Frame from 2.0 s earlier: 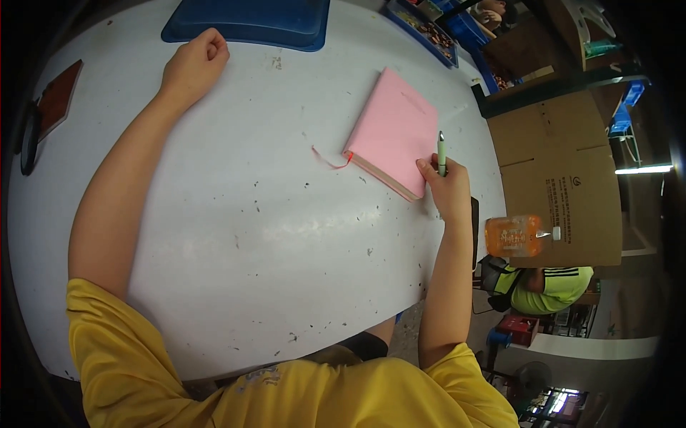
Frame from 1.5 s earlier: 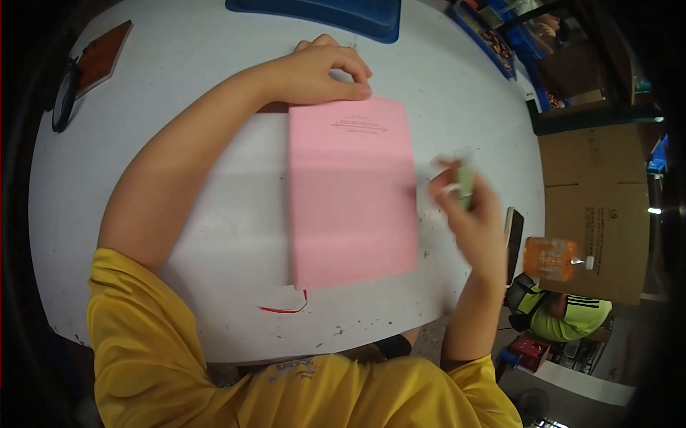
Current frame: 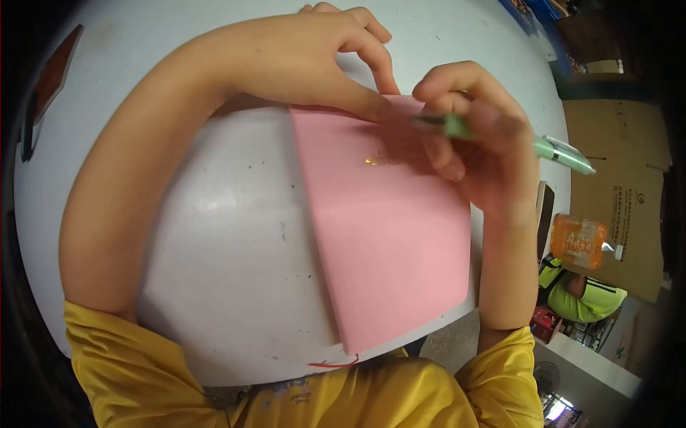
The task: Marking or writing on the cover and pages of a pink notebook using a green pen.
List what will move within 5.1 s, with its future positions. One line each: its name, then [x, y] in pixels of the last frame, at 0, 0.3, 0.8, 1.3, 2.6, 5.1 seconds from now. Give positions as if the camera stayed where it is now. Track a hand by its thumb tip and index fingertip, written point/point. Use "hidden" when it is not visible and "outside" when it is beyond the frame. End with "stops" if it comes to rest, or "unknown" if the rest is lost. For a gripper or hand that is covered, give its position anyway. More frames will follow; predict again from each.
green pen: [504, 139] [490, 134] [493, 150] stops
left hand: [391, 115]/[384, 87] [403, 124]/[387, 102] [392, 124]/[382, 98] [395, 112]/[383, 98] [391, 109]/[379, 98] [386, 104]/[380, 95]
right hand: [469, 85]/[469, 106] [430, 103]/[470, 134] [426, 120]/[467, 150] [423, 121]/[459, 151] stops

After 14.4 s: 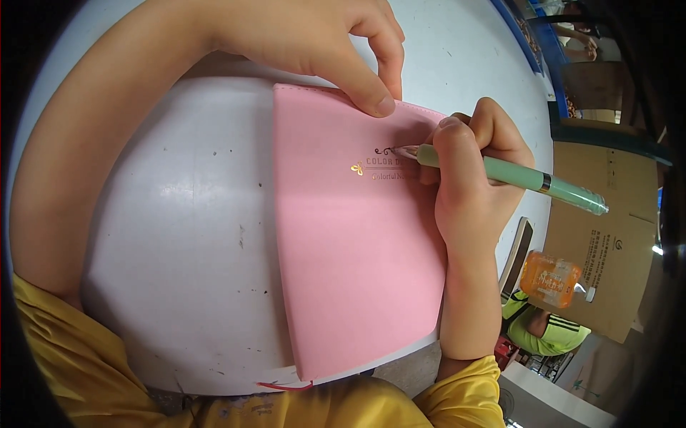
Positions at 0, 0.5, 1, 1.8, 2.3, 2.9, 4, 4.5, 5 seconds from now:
left hand: [400, 112]/[386, 100] [397, 117]/[386, 103] [385, 118]/[386, 104] [358, 110]/[362, 94] [367, 109]/[370, 90] unknown
right hand: [439, 129]/[464, 164] [443, 133]/[467, 168] [446, 136]/[470, 175] [427, 124]/[463, 164] [424, 125]/[461, 168] [430, 127]/[463, 166] [440, 119]/[470, 161] [439, 120]/[472, 160] unknown

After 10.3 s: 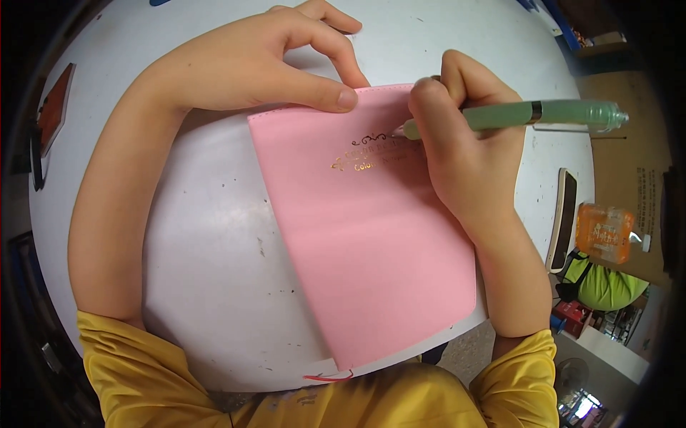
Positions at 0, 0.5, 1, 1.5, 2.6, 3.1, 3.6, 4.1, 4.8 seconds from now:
green pen: [509, 114] [510, 112] [511, 110] hidden [511, 107] [510, 110] [510, 114] [505, 105] [498, 123]

